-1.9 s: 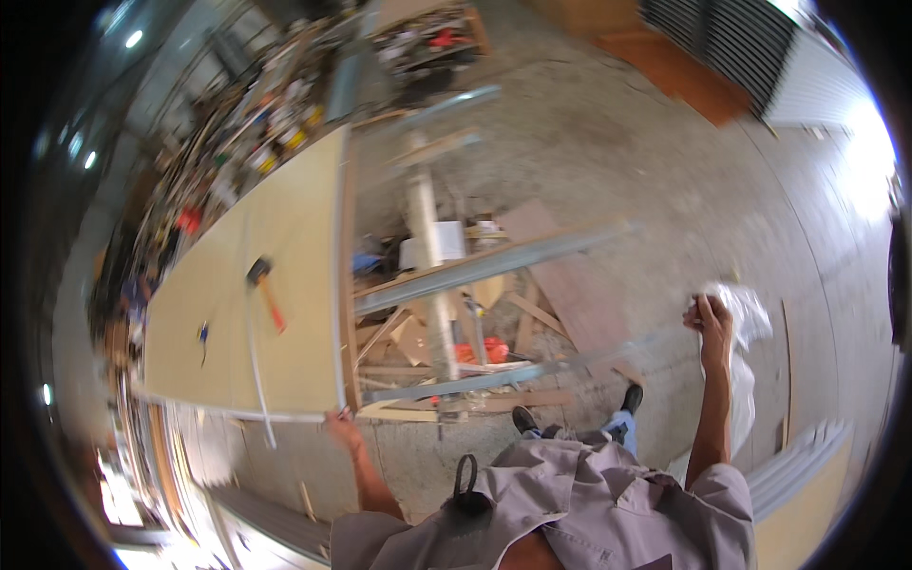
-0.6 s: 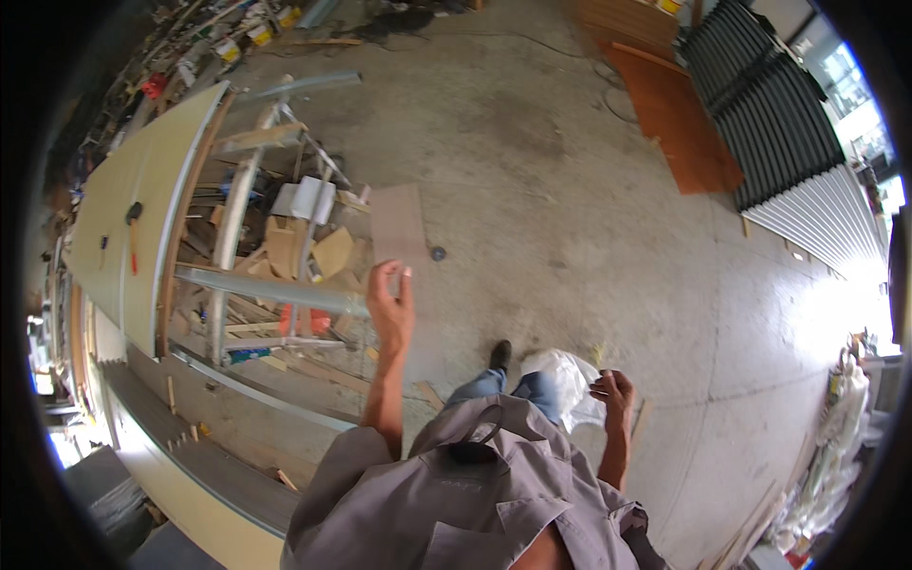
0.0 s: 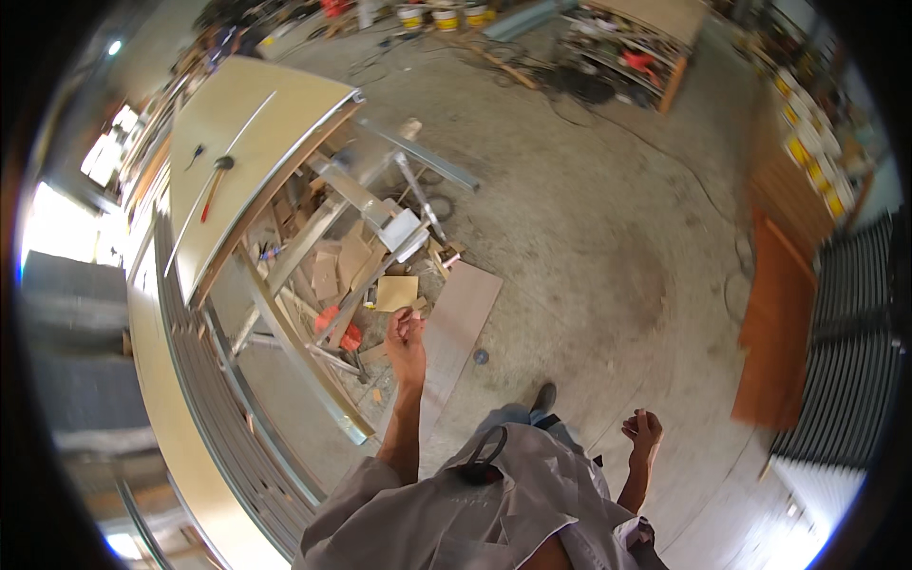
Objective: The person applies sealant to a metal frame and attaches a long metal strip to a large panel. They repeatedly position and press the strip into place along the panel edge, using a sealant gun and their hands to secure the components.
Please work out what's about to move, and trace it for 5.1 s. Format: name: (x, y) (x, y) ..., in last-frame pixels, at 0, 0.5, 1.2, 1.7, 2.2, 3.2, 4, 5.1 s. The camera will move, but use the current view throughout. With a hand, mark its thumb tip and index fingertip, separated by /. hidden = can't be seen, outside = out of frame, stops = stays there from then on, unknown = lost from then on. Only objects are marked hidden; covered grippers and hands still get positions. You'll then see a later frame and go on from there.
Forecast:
left hand: (415, 317)/(411, 311) (391, 201)/(394, 203) (346, 124)/(346, 133) (317, 136)/(311, 156) (311, 134)/(306, 161) (249, 188)/(249, 216) (291, 134)/(285, 165) (314, 123)/(314, 151)
right hand: (642, 410)/(635, 413) (613, 182)/(614, 189) (475, 68)/(480, 73) (389, 69)/(393, 74) (328, 80)/(329, 83) (319, 92)/(313, 95) stops

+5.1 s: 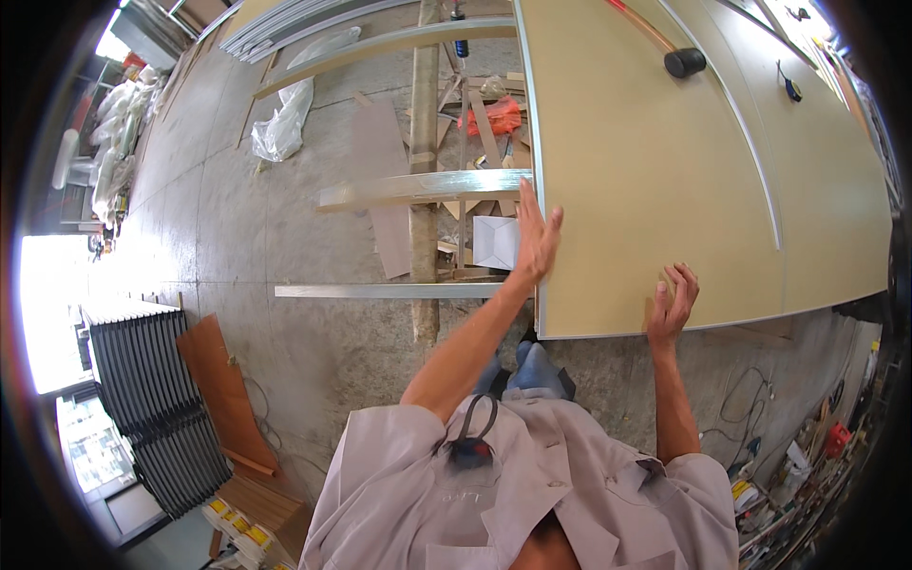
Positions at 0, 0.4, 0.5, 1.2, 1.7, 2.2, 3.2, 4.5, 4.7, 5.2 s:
left hand: (561, 212)/(524, 181) (549, 244)/(519, 205) (485, 285)/(466, 236) (240, 303)/(233, 287) (229, 306)/(229, 297) (212, 176)/(214, 168) outside outside stops
right hand: (663, 284)/(670, 270) (568, 219)/(586, 216) (558, 201)/(576, 201) (586, 148)/(601, 151) (593, 158)/(603, 159) (585, 164)/(593, 166) (522, 25)/(525, 27) outside outside (531, 140)/(517, 140)

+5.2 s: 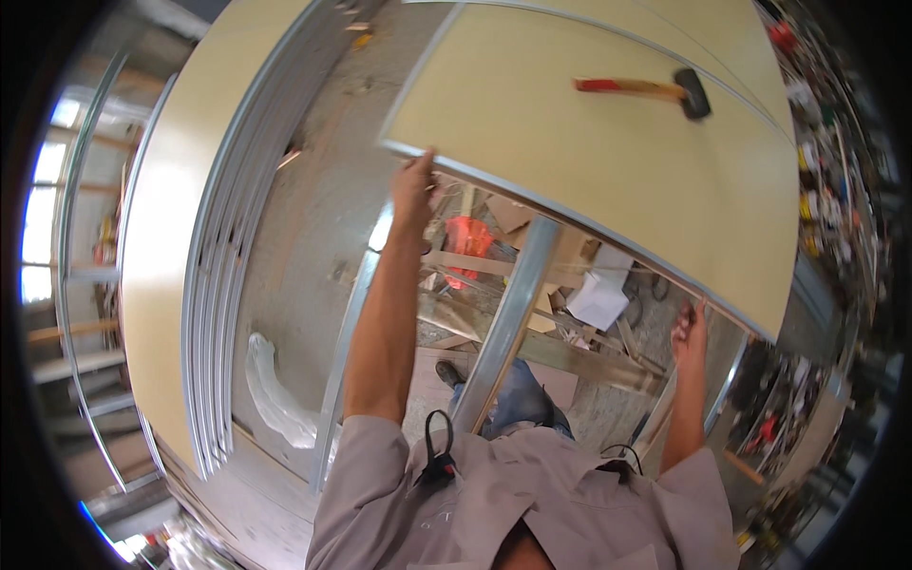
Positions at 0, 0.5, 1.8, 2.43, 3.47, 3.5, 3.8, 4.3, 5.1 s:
long thin metal strip: (641, 40) (641, 40) (641, 40) (641, 40) (641, 40) (641, 40) (641, 40) (641, 40) (557, 32)
left hand: (430, 150)/(430, 163) (427, 151)/(431, 163) (372, 535)/(367, 530) (373, 531)/(375, 526) (217, 380)/(219, 379) (212, 368)/(214, 368) (212, 301)/(217, 305) (313, 89)/(321, 81) (411, 4)/(408, 12)
right hand: (701, 297)/(686, 303) (713, 294)/(704, 297) (420, 460)/(424, 450) (349, 469)/(356, 454) (322, 452)/(338, 453) (315, 448)/(331, 451) (301, 314)/(325, 308) (377, 249)/(390, 258) (399, 249)/(394, 253)

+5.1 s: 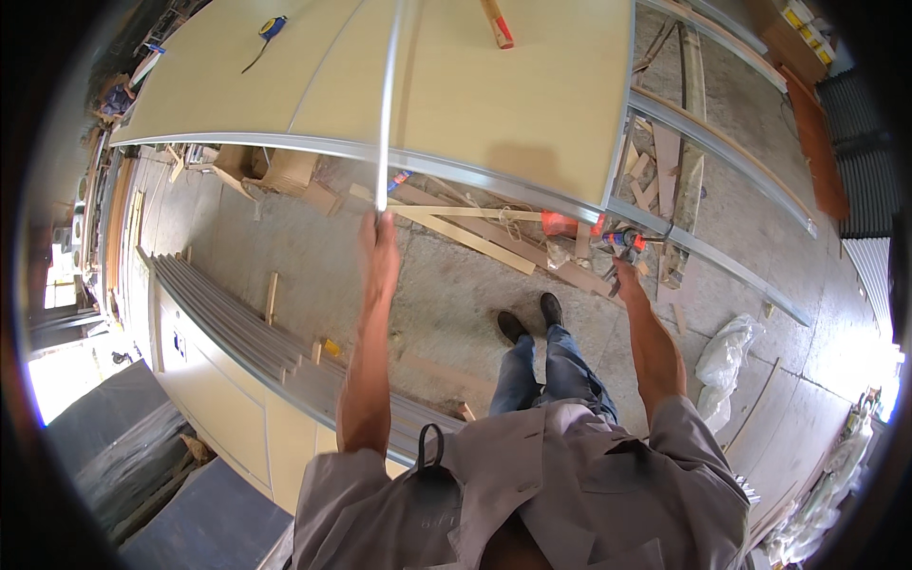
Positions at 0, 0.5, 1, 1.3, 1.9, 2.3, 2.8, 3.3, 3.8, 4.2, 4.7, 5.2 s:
long thin metal strip: (389, 93) (255, 283) (372, 373) (403, 389) (420, 365) (418, 365) (286, 427) (179, 417) (236, 204) (415, 155) (491, 212) (503, 225)
caulking gun with green and blue cartridge: (617, 239) (609, 244) (551, 238) (540, 164) (542, 170) (512, 192) (427, 284) (382, 251) (617, 211) (757, 231) (725, 229) (719, 235)
left hand: (385, 215)/(388, 225) (373, 370)/(385, 375) (458, 443)/(469, 449) (497, 462)/(507, 470) (504, 449)/(512, 458) (503, 442)/(510, 451) (395, 463)/(405, 453) (198, 462)/(195, 438) (274, 302)/(294, 281) (447, 243)/(479, 243) (527, 293)/(551, 294) (542, 312)/(567, 311)
right hand: (612, 254)/(612, 261) (608, 289)/(607, 274) (556, 259)/(559, 252) (543, 184)/(544, 186) (553, 190)/(556, 185) (527, 204)/(526, 201) (484, 317)/(465, 291) (507, 347)/(474, 297) (662, 405)/(672, 339) (739, 423)/(761, 354) (743, 412)/(754, 345) (744, 408)/(750, 346)

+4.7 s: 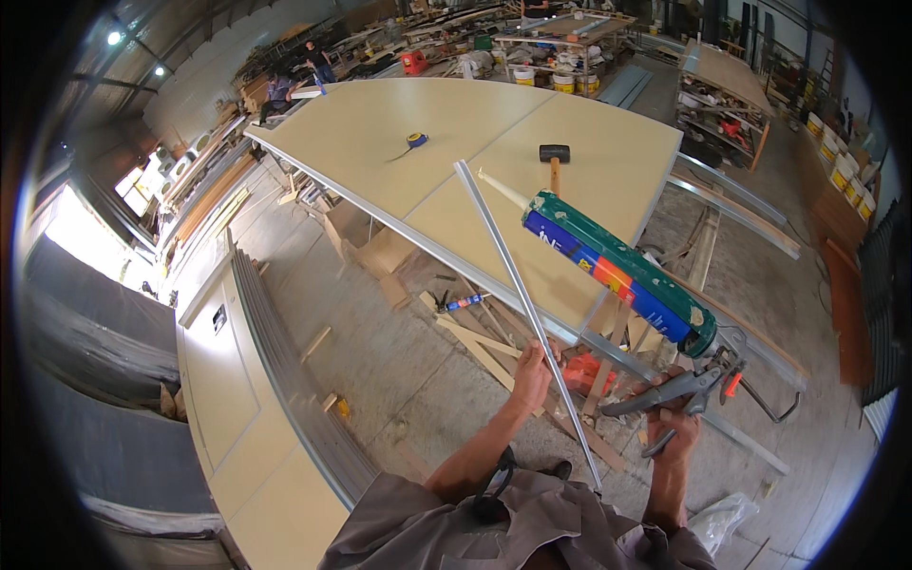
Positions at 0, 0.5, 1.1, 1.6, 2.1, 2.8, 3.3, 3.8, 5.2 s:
long thin metal strip: (530, 311) (535, 321) (543, 319) (541, 323) (529, 340) (518, 351) (481, 327) (466, 340) (363, 459)
caulking gun with green and blue cartridge: (638, 288) (635, 295) (648, 289) (647, 323) (643, 366) (662, 418) (692, 438) (708, 444) (592, 361)
left hand: (534, 341)/(549, 348) (540, 356)/(556, 362) (550, 352)/(564, 361) (544, 341)/(558, 346) (520, 337)/(531, 336) (472, 302)/(487, 310) (420, 263)/(432, 273) (391, 268)/(390, 276) (269, 447)/(282, 445)
right hand: (664, 416)/(670, 368) (666, 415)/(667, 369) (664, 406)/(657, 383) (663, 426)/(657, 419) (666, 453)/(663, 450) (687, 483)/(687, 481) (713, 493)/(712, 491) (723, 494)/(723, 493) (606, 376)/(605, 388)

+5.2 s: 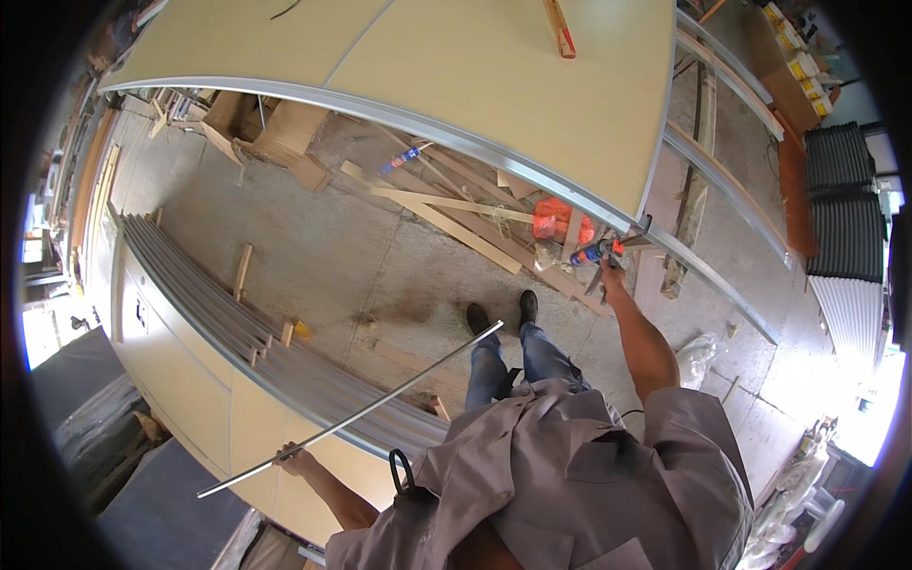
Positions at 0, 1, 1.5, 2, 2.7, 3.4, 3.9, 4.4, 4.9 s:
long thin metal strip: (356, 416) (371, 445) (420, 405) (635, 293) (676, 129) (650, 101) (633, 103) (625, 112) (622, 114)
caulking gun with green and blue cartridge: (601, 251) (620, 240) (624, 248) stops
left hand: (268, 465)/(277, 453) (282, 519)/(288, 505) (303, 498)/(315, 502) (475, 396)/(488, 383) (669, 200)/(668, 193) (642, 151)/(638, 148) (628, 144)/(626, 142) stops
right hand: (601, 253)/(600, 265) (593, 250)/(583, 255) (587, 367)/(579, 361) (685, 280)/(670, 279) (678, 76)/(676, 86) (656, 53)/(652, 61) (648, 52)/(647, 59) (643, 48)/(640, 54) (643, 48)/(639, 54)

